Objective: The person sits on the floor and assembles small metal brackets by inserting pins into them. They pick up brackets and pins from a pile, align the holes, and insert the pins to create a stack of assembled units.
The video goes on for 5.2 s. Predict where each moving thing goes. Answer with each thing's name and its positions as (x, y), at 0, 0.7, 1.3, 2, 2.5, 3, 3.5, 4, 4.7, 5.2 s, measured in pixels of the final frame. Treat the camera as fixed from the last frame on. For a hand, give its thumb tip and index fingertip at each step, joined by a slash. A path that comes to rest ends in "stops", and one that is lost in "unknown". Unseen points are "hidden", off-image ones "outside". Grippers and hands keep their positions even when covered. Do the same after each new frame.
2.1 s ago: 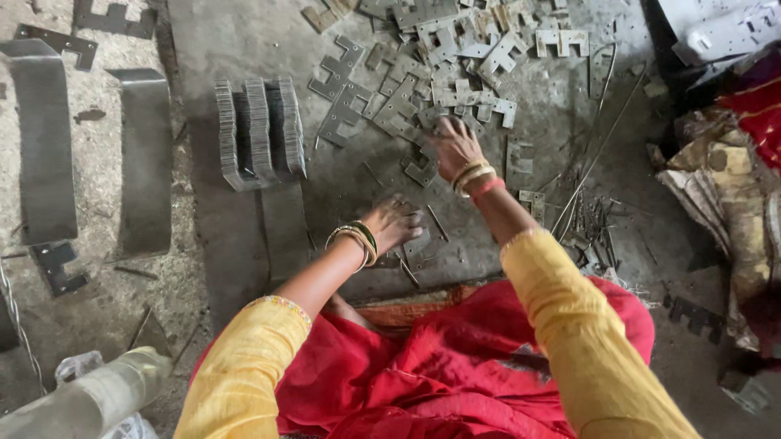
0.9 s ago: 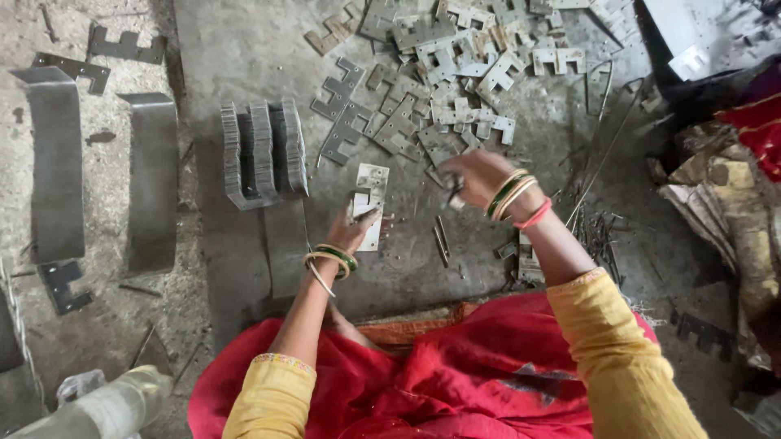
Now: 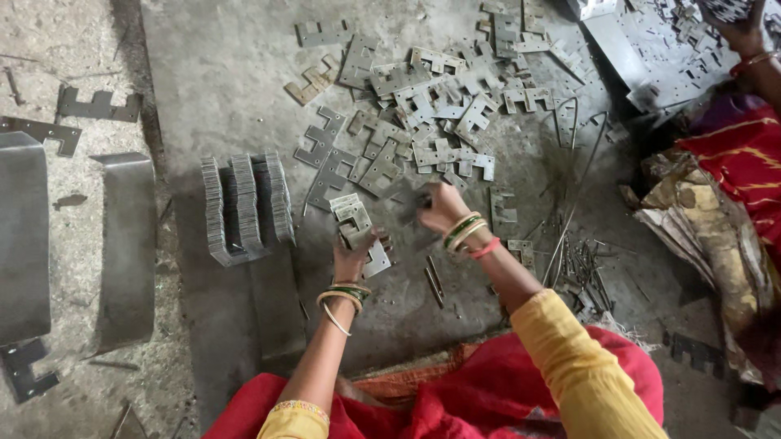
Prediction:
bunch of notched metal plates: (361, 234) (369, 237) (375, 237) (373, 247) (353, 230) (344, 229) (344, 232) (347, 233) (347, 232) (335, 224)
left hand: (373, 233)/(361, 223) (360, 227)/(352, 231) (368, 238)/(372, 229) (315, 231)/(334, 223) (311, 215)/(332, 223) (297, 220)/(317, 221) (310, 216)/(317, 215) (310, 213)/(340, 207) (310, 215)/(321, 221) (298, 211)/(320, 212)
right hand: (424, 207)/(420, 192) (431, 206)/(415, 187) (457, 200)/(451, 186) (438, 219)/(426, 203) (423, 208)/(418, 188) (372, 152)/(371, 123) (406, 187)/(405, 171) (408, 228)/(388, 202) (386, 219)/(385, 200) (383, 221)/(385, 201)

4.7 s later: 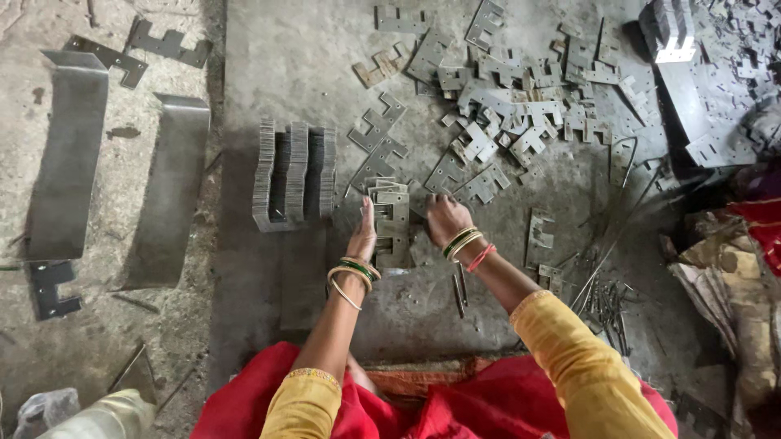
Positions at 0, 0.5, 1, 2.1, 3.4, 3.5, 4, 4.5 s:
bunch of notched metal plates: (390, 224) (383, 215) (393, 220) (393, 231) (390, 231) (391, 229) (398, 226) (404, 235)
left hand: (362, 200)/(364, 209) (353, 195)/(366, 200) (352, 200)/(359, 198) (380, 208)/(390, 213) (373, 211)/(383, 219) (372, 207)/(380, 211) (389, 213)/(387, 212) (387, 213)/(392, 213)
right hand: (429, 220)/(431, 201) (424, 221)/(430, 202) (466, 201)/(454, 180) (481, 153)/(466, 126) (482, 130)/(504, 100) (473, 159)/(495, 131) (463, 233)/(471, 210) (458, 232)/(454, 197)

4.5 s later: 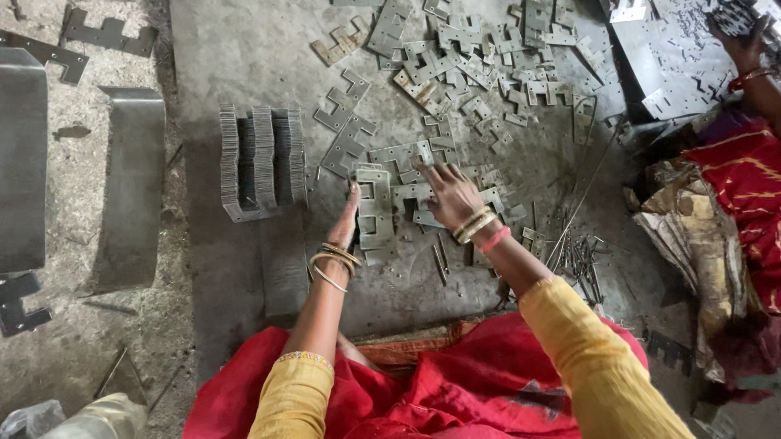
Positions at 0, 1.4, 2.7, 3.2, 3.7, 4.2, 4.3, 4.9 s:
bunch of notched metal plates: (373, 212) (396, 220) (390, 221) (387, 221) (390, 215) stops
grey E-shaped metal plate: hidden hidden (486, 237) (486, 237) (486, 237) (481, 218) (481, 219) (486, 208)
left hand: (354, 190)/(360, 191) (382, 205)/(383, 207) (367, 196)/(388, 201) (369, 203)/(385, 207) (374, 200)/(382, 204) (369, 193)/(390, 196) stops
right hand: (426, 204)/(420, 169) (449, 217)/(445, 188) (509, 179)/(516, 161) (491, 177)/(479, 169) (468, 189)/(464, 172) (472, 226)/(492, 218) (470, 224)/(489, 220) (480, 226)/(491, 219)

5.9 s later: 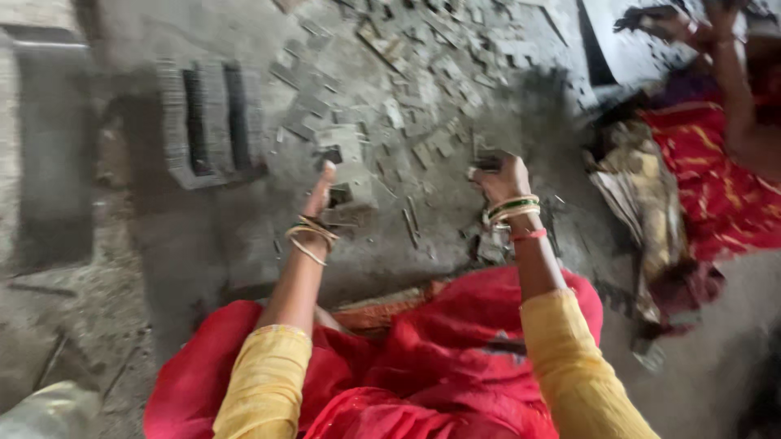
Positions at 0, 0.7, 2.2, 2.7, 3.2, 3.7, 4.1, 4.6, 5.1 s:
bunch of notched metal plates: (345, 174) (353, 190) (354, 188) (350, 181) (338, 190) (344, 192) (340, 189) (335, 186) (331, 188)
left hand: (331, 166)/(353, 174) (329, 168)/(351, 176) (330, 167)/(355, 177) (329, 166)/(355, 173) (307, 172)/(330, 177) (311, 169)/(335, 167) (306, 170)/(331, 168) (302, 166)/(327, 168) (299, 168)/(323, 169)
right hand: (474, 180)/(477, 167) (474, 215)/(494, 205) (471, 242)/(478, 218) (456, 199)/(454, 176) (455, 263)/(470, 263) (521, 248)/(527, 243) (552, 217)/(561, 217) (538, 219)/(542, 210) (558, 230)/(573, 231)

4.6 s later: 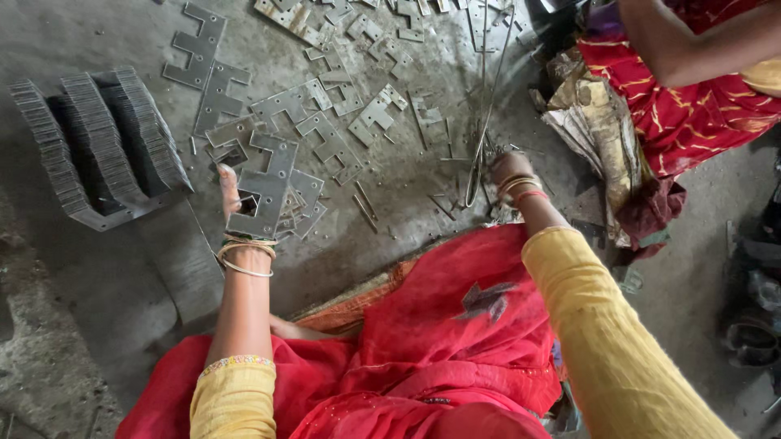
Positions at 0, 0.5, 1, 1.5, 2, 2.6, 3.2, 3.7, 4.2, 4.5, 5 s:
bunch of notched metal plates: (266, 185) (262, 188) (269, 184) (263, 182) (266, 187) (261, 207) (242, 211) (104, 265) (131, 241) (130, 243) (193, 222)
long bent metal wire: (488, 110) (488, 110) (494, 118) (480, 115) (479, 123) (477, 146) stops
left hand: (219, 172)/(252, 166) (217, 175)/(249, 168) (220, 171)/(255, 168) (219, 172)/(253, 172) (228, 174)/(257, 181) (231, 191)/(258, 186) (198, 197)/(234, 179) (18, 282)/(72, 229) (49, 257)/(96, 209) (54, 261)/(99, 211) (126, 209)/(168, 177)
right hand: (496, 171)/(498, 161) (517, 179)/(532, 177) (484, 185)/(502, 177) (488, 175)/(504, 171) (462, 160)/(458, 148) (445, 155)/(445, 147) (453, 179)/(446, 164) (445, 184)/(440, 153) (358, 206)/(372, 195) (337, 210)/(350, 203) (316, 165)/(299, 150)

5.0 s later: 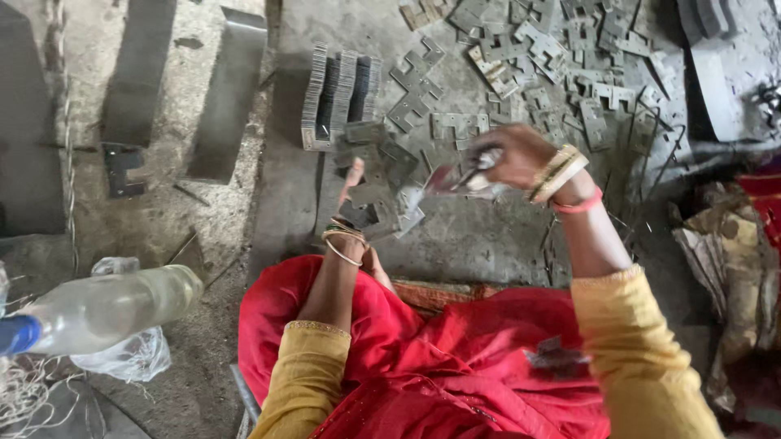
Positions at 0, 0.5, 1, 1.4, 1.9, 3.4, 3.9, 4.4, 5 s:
bunch of notched metal plates: (376, 183) (372, 172) (371, 156) (365, 162) (336, 159) (342, 149) (340, 155) (345, 167) (345, 167)
dark E-shaped metal plate: hidden hidden (363, 220) (363, 220) (363, 220) (363, 220) (363, 220) (372, 207) hidden
left hand: (349, 155)/(376, 148) (369, 165)/(385, 156) (350, 186)/(348, 152) (345, 180)/(352, 135) (319, 192)/(276, 121) (317, 181)/(268, 116) (318, 181)/(293, 114) (333, 158)/(297, 85) (436, 183)/(405, 144)
right hand: (479, 179)/(472, 164) (411, 175)/(406, 132) (349, 179)/(398, 121) (355, 184)/(373, 141) (358, 183)/(371, 140) (371, 172)/(402, 140) (344, 179)/(386, 131) (387, 187)/(388, 165) (559, 199)/(564, 181)

